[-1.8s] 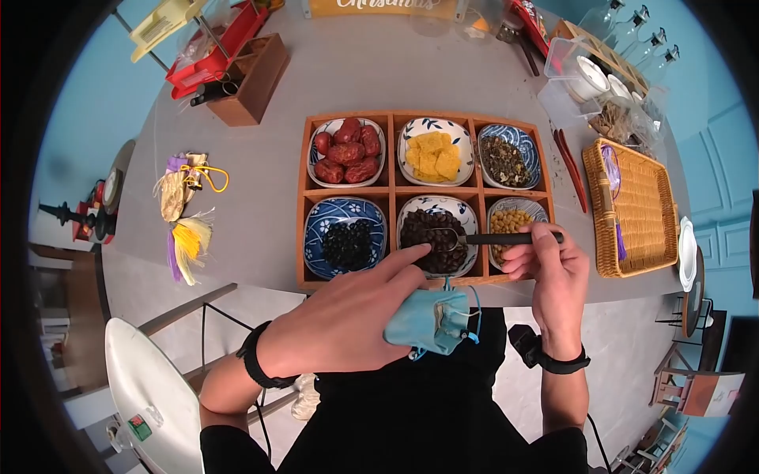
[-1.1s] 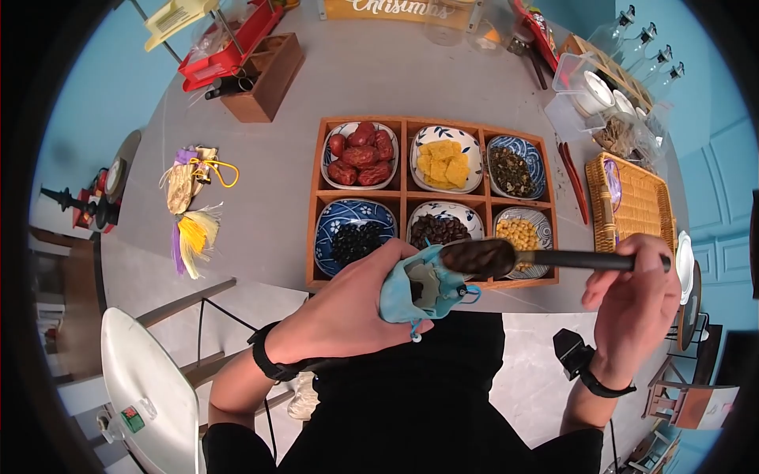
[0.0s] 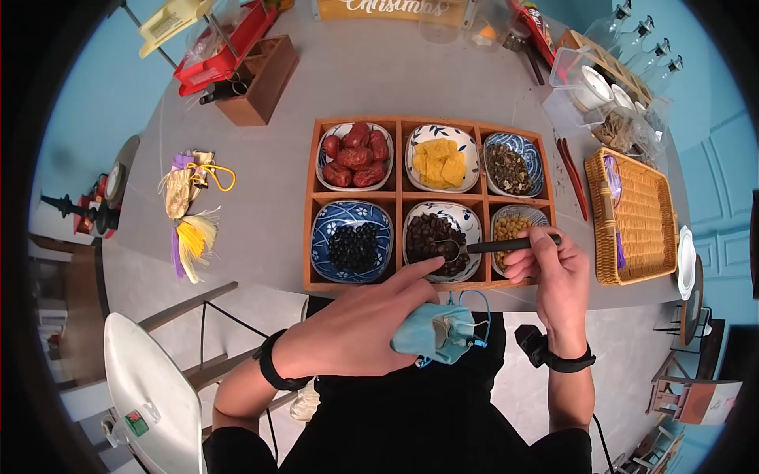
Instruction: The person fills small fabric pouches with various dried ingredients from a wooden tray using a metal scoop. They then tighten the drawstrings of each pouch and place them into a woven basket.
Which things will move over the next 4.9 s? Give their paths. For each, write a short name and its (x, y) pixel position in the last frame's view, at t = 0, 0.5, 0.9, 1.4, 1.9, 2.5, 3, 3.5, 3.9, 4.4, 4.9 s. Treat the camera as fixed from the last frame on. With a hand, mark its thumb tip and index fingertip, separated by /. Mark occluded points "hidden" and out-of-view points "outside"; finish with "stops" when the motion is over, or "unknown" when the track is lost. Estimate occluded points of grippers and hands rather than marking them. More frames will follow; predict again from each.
light blue drawstring pouch: (434, 332) (406, 328) (418, 309) (427, 343) (438, 331) (404, 292) (368, 273) (344, 242) (397, 226) (436, 196) (426, 172)
metal scoop with black handle: (492, 246) (509, 237) (523, 283) (491, 214) (488, 243) (548, 237) (620, 221) (569, 237) stops
left hand: (410, 357)/(427, 309) (403, 366)/(413, 299) (428, 350)/(425, 282) (409, 358)/(425, 310) (412, 351)/(424, 302) (406, 330)/(400, 271) (393, 324)/(384, 251) (371, 309)/(358, 204) (428, 284)/(387, 204) (391, 187)/(417, 177) (295, 139)/(342, 117)
right hand: (536, 231)/(522, 235) (584, 228)/(563, 230) (616, 291)/(595, 284) (543, 225)/(524, 211) (537, 226)/(519, 231) (641, 217)/(611, 219) (670, 277)/(658, 252) (587, 267)/(585, 258) (513, 310)/(534, 251) (472, 217)/(477, 220) (507, 169)/(476, 162)

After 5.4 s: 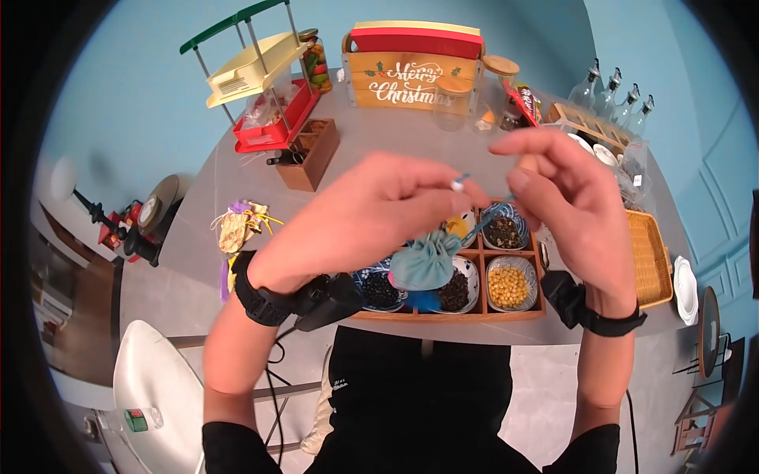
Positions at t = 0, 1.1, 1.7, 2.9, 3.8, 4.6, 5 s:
light blue drawstring pouch: (423, 263) (627, 272) (637, 255) (609, 233) stops
gold drawstring pouch with yellow cord: (235, 230) (235, 230) (235, 230) (239, 225) (372, 333) (387, 358) (400, 358)
left hand: (458, 189)/(464, 205) (436, 199)/(440, 176) (303, 270)/(311, 262) (240, 234)/(236, 236) (353, 351)/(352, 344) (387, 380)/(385, 333) (403, 386)/(406, 339)
right hand: (517, 172)/(501, 151) (622, 267)/(627, 254) (633, 242)/(636, 255) (579, 298)/(574, 293) (387, 355)/(387, 335) (428, 359)/(418, 336) (423, 383)/(408, 360)

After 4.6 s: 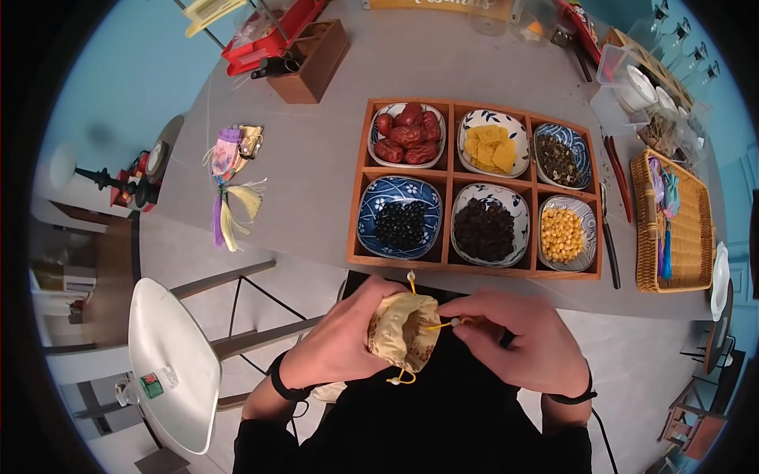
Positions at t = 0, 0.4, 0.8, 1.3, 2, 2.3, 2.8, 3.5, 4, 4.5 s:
metal scoop with black handle: (608, 237) (608, 237) (608, 237) (608, 237) (608, 237) (608, 237) (610, 233) (656, 275) (613, 221) (615, 236)
gold drawstring pouch with yellow cord: (404, 331) (422, 328) (425, 342) (412, 329) (405, 316) (404, 316) (432, 324) (508, 328) (566, 307) (565, 306)
left hand: (403, 352)/(404, 291) (423, 359)/(431, 299) (418, 364)/(437, 320) (399, 357)/(422, 311) (408, 341)/(413, 285) (401, 343)/(413, 280) (425, 360)/(438, 302) (476, 347)/(510, 305) (543, 330)/(549, 289) (540, 326)/(545, 286)
right hand: (460, 340)/(448, 309) (449, 366)/(433, 337) (454, 374)/(441, 362) (494, 362)/(476, 334) (592, 284)/(603, 264) (588, 286)/(602, 264) (626, 272)/(635, 261) (696, 302)/(689, 289) (640, 238)/(637, 223) (631, 254)/(627, 241)

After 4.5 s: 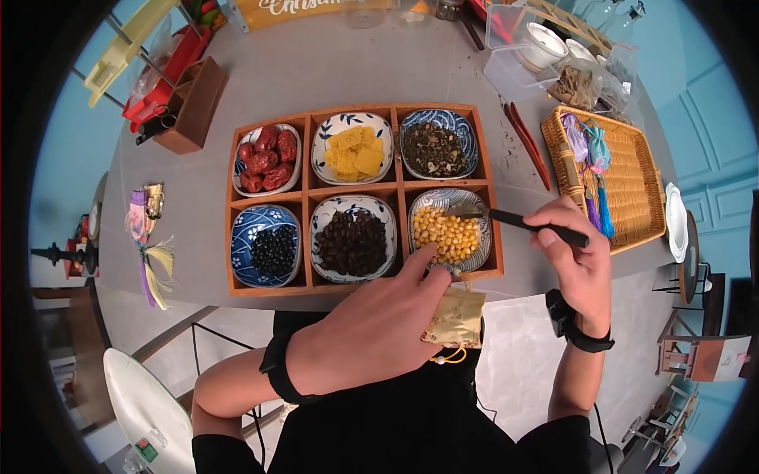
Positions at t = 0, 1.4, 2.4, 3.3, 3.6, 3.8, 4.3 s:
metal scoop with black handle: (515, 220) (547, 230) (504, 240) (520, 298) (540, 212) (494, 218) (502, 241)
gold drawstring pouch with yellow cord: (454, 318) (421, 319) (447, 316) (423, 294) (419, 329) (431, 326) (442, 320)
left hand: (437, 339)/(434, 295) (406, 349)/(411, 290) (424, 325)/(424, 284) (437, 329)/(423, 269) (410, 355)/(412, 292) (413, 346)/(421, 293) (424, 338)/(426, 292)
right hand: (540, 236)/(530, 223) (599, 258)/(587, 239) (535, 230)/(519, 235) (583, 319)/(566, 305) (590, 226)/(574, 213) (538, 226)/(520, 216) (535, 230)/(518, 234)

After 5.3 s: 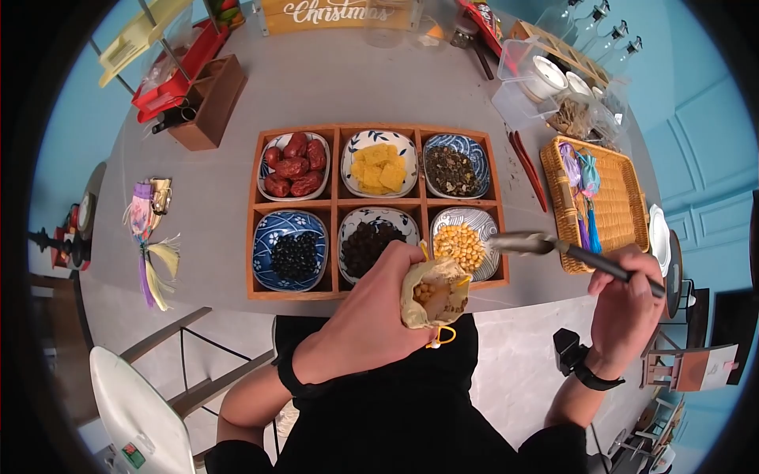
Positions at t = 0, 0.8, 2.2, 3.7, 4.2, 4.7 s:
metal scoop with black handle: (575, 252) (520, 244) stops
gold drawstring pouch with yellow cord: (435, 294) (443, 260) (443, 316) hidden (604, 177) (604, 177)
left hand: (441, 321)/(422, 269) (453, 305)/(427, 224) (470, 272)/(471, 279) unknown
right hand: (639, 274)/(622, 255) (462, 297)/(473, 277) (499, 222)/(480, 161) unknown

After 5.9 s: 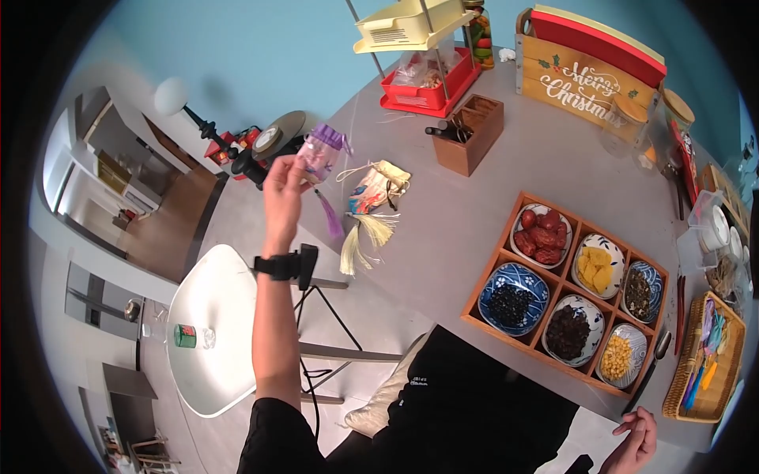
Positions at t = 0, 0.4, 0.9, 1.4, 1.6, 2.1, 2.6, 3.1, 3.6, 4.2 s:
metal scoop with black handle: (649, 374) (649, 374) (649, 374) (649, 374) (649, 374) (649, 374) (649, 370) (676, 373) (678, 303) (666, 310)
pink and purple drawstring pouch: (321, 153) (366, 279) (466, 358) (490, 406) (499, 402) (515, 404) (505, 366) (529, 370) (571, 373) (567, 360)
left hand: (302, 161)/(310, 165) (320, 259)/(330, 259) (436, 338)/(436, 332) (471, 433)/(524, 374) (480, 428)/(523, 391) (486, 417)/(516, 385) (507, 401)/(524, 350) (521, 402)/(546, 348) (562, 410)/(582, 355) (562, 397)/(576, 341)
right hand: (641, 420)/(637, 408) (472, 436)/(524, 361) (480, 387)/(495, 371) (510, 416)/(516, 403) (513, 425)/(515, 405) (545, 448)/(541, 423) (633, 395)/(645, 395) (682, 397)/(683, 393) (697, 326)/(696, 312) (687, 311)/(679, 309)

